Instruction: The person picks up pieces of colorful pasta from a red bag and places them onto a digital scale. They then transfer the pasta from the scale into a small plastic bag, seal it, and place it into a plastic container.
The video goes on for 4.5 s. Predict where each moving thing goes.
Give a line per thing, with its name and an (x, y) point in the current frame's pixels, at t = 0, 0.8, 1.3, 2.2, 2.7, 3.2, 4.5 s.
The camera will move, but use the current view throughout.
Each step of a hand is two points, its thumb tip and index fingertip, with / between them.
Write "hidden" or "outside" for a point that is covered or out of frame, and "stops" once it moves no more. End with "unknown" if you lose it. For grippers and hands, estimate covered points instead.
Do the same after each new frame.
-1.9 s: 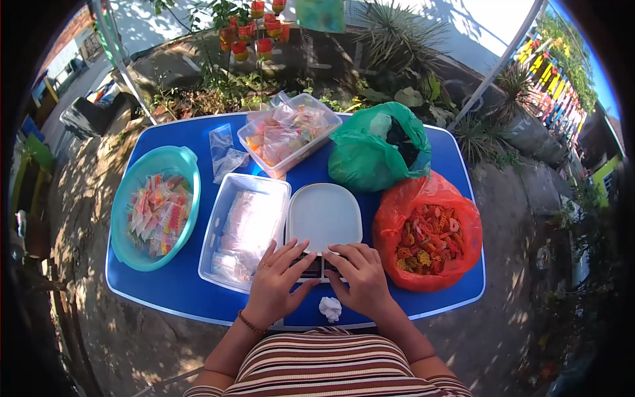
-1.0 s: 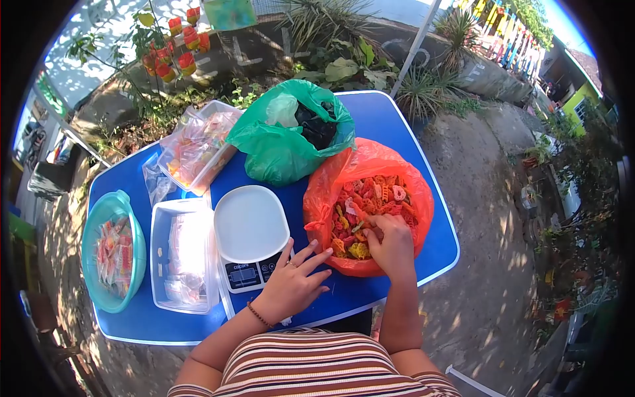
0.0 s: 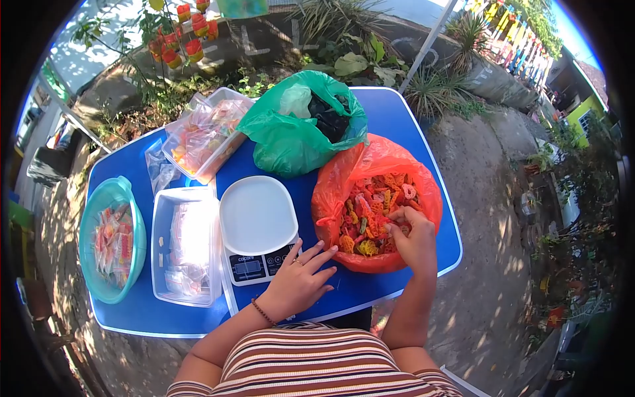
long red pasta spiral: hidden hidden (353, 203) (244, 228) stops
right hand: (390, 225)/(394, 218) (376, 189)/(380, 184) (351, 206)/(356, 197) (244, 212)/(231, 203) (256, 215)/(253, 207) (409, 209)/(408, 198) (409, 185)/(409, 185)

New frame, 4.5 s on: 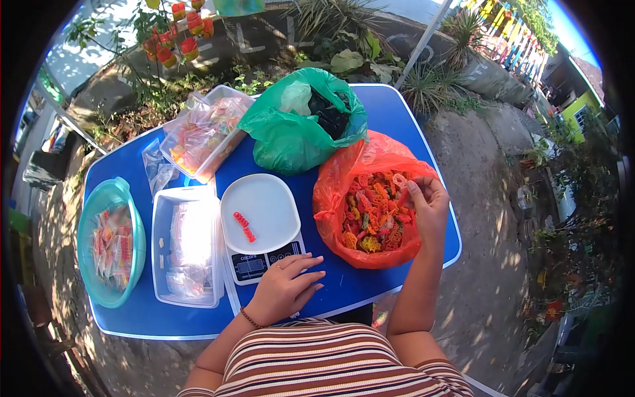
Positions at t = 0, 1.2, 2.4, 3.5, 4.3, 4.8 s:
pale pink pasta piece: hidden (364, 199) (377, 220) hidden hidden hidden
left hand: (317, 288)/(320, 276) (324, 290)/(329, 279) (322, 293)/(324, 283) (332, 289)/(337, 277) (330, 192)/(332, 168) (343, 182)/(352, 153)
right hand: (410, 181)/(410, 180) (379, 217)/(377, 206) (416, 209)/(416, 197) (396, 158)/(393, 152) (411, 190)/(408, 191) (396, 162)/(392, 153)

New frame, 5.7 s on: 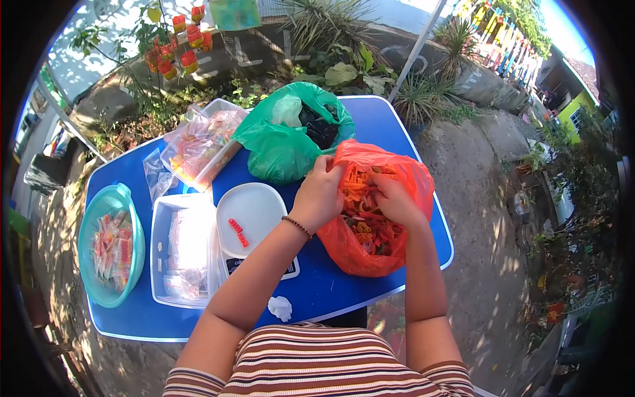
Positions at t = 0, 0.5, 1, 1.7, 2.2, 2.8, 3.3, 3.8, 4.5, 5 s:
green pasta spiral: hidden hidden hidden hidden (395, 225) (254, 230) (248, 226) stops
long yellow pasta spiral: hidden hidden hidden (408, 217) (399, 218) (255, 216) (260, 218) stops
left hand: (338, 192)/(346, 162) (335, 256)/(350, 231) (292, 293)/(299, 277) (291, 297)/(295, 283) (290, 297)/(295, 283) (238, 284)/(240, 273) (255, 284)/(257, 272) (290, 279)/(296, 269) (294, 285)/(298, 275) (288, 286)/(292, 276)
right hand: (374, 193)/(365, 182) (399, 210)/(390, 198) (401, 209)/(403, 196) (405, 224)/(407, 214) (398, 230)/(401, 219) (251, 221)/(251, 212) (272, 226)/(271, 208) (397, 224)/(397, 218) (380, 222)/(388, 217) (367, 198)/(365, 187)

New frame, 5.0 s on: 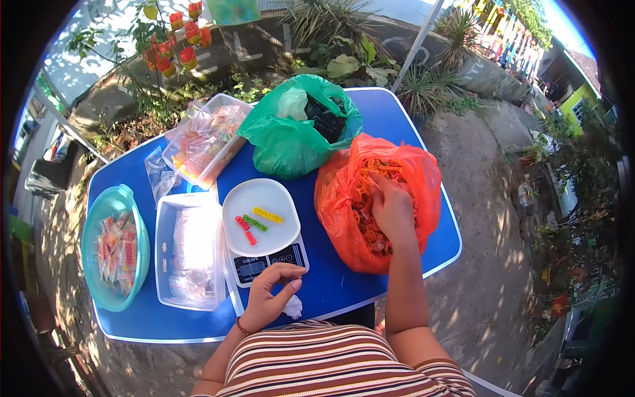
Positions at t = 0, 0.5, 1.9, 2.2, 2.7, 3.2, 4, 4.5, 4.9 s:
orange pasta spiral: hidden (350, 210) (265, 226) stops
small curved yellow pasta piece: hidden hidden hidden (331, 202) (273, 210) stops
thin red pasta piece: hidden hidden hidden (316, 208) (266, 223) (266, 223) (268, 224) hidden hidden
left hand: (299, 284)/(303, 273) (282, 282)/(286, 270) (255, 285)/(256, 272) (252, 285)/(254, 272) (253, 294)/(255, 282) (252, 286)/(253, 273) (250, 294)/(253, 287) (255, 297)/(259, 290) (256, 295)/(260, 289)
right hand: (377, 191)/(374, 181) (355, 226)/(359, 220) (378, 208)/(380, 200) (333, 213)/(336, 205) (292, 227)/(293, 221) (285, 275)/(283, 271) (287, 231)/(289, 226) (367, 199)/(376, 198) (291, 220)/(291, 212)

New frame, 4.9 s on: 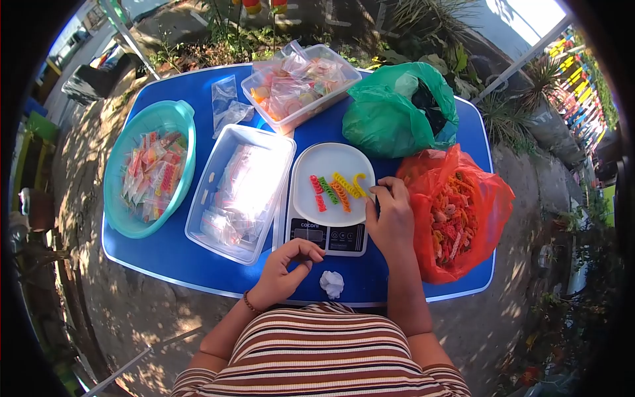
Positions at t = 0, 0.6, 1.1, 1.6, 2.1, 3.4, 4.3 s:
right hand: (371, 200)/(374, 193) (464, 216)/(471, 225) (362, 244)/(369, 240) (362, 245)/(368, 242) (359, 244)/(365, 241) (359, 250)/(363, 248) (364, 242)/(368, 229)

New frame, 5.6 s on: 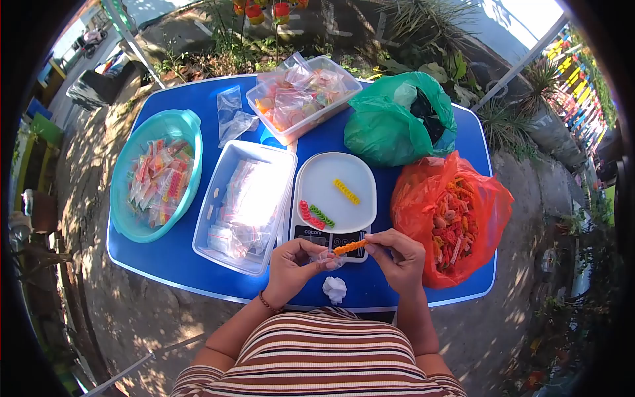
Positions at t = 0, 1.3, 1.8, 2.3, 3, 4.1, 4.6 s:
long red pasta spiral: (309, 216) (309, 216) (309, 216) (309, 216) (309, 216) (323, 205) (336, 220)
green pasta spiral: (321, 215) (334, 212) (342, 252) (334, 269) (338, 273) (327, 264) (326, 267)
long yellow pasta spiral: (346, 192) (346, 192) (346, 192) (344, 193) (342, 250) (311, 267) (311, 271)
orange pasta spiral: (349, 247) (314, 265) (325, 280) (325, 275) (327, 276) (319, 266) (320, 267)
small clear zip bag: (326, 258) (321, 253) (337, 268) (333, 264) (337, 266) (316, 258) (319, 259)
left hand: (329, 263)/(325, 251) (323, 249)/(320, 239) (336, 260)/(339, 249) (327, 253)/(327, 242) (333, 258)/(336, 245) (308, 246)/(317, 240) (320, 251)/(320, 244)
right hand: (367, 250)/(365, 238) (347, 223)/(345, 213) (347, 250)/(349, 247) (356, 204)/(359, 197) (353, 246)/(357, 242) (332, 213)/(324, 202) (340, 223)/(337, 206)

